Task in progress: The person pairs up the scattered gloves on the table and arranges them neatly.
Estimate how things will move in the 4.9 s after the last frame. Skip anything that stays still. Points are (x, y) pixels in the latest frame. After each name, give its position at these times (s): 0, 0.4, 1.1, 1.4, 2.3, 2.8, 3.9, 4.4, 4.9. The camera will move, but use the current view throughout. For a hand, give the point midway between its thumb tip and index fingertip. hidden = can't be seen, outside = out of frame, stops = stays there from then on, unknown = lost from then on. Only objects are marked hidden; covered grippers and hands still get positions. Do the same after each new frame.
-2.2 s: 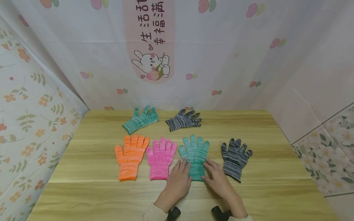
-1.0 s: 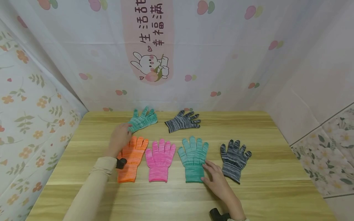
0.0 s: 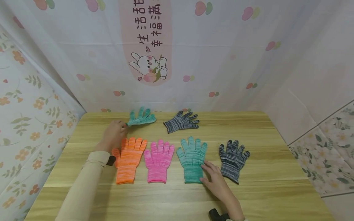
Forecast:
teal knit glove: (136, 118) (132, 115) (169, 110) (191, 125) (194, 155) (194, 156) stops

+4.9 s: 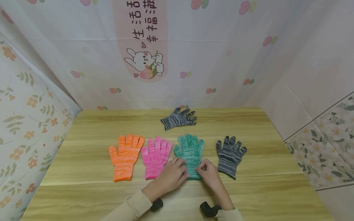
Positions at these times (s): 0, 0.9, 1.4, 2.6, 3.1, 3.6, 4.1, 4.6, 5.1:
left hand: (188, 176) (189, 166) (187, 139) (183, 142) (185, 137) (189, 137) (194, 144) (199, 161) (200, 162)
right hand: (200, 169) (199, 169) (199, 169) (198, 169) (198, 169) (198, 169) (198, 167) (204, 144) (199, 138)

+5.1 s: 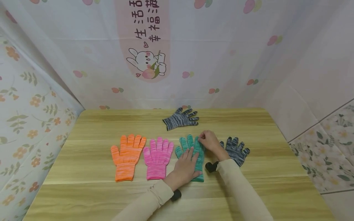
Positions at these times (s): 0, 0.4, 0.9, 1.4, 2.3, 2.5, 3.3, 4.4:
right hand: (201, 139) (204, 137) (206, 140) (205, 141) (206, 141) (203, 147) (201, 171) (230, 167)

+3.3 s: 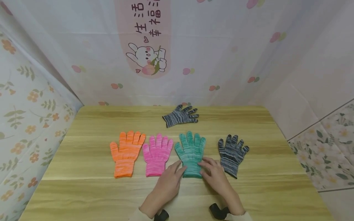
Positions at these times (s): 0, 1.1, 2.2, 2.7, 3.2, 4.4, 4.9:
black and grey striped glove: (232, 155) (231, 153) (221, 152) stops
left hand: (186, 172) (201, 170) (218, 175) (220, 172) (219, 172) (170, 125) (172, 127)
right hand: (201, 168) (230, 165) (228, 166) (231, 166) stops

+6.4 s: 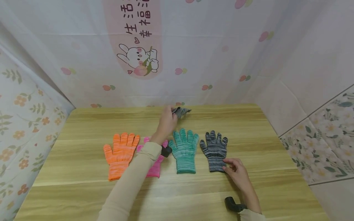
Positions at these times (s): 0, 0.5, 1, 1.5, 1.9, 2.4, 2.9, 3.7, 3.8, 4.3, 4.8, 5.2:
black and grey striped glove: (180, 112) (206, 115) (226, 128) (218, 148) stops
left hand: (176, 111) (205, 112) (223, 127) (223, 160) (218, 172) (217, 169) (213, 172) (213, 167) (214, 166) (217, 163) (216, 164) (215, 163)

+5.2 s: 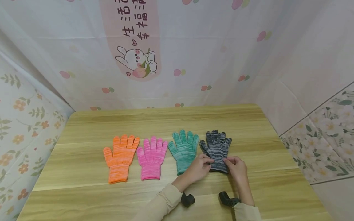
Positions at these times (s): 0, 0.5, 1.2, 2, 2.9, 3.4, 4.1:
left hand: (215, 164) (215, 164) (220, 161) (223, 161) unknown
right hand: (228, 160) (229, 160) (228, 159) (227, 136) (224, 134) (227, 139) (228, 137)

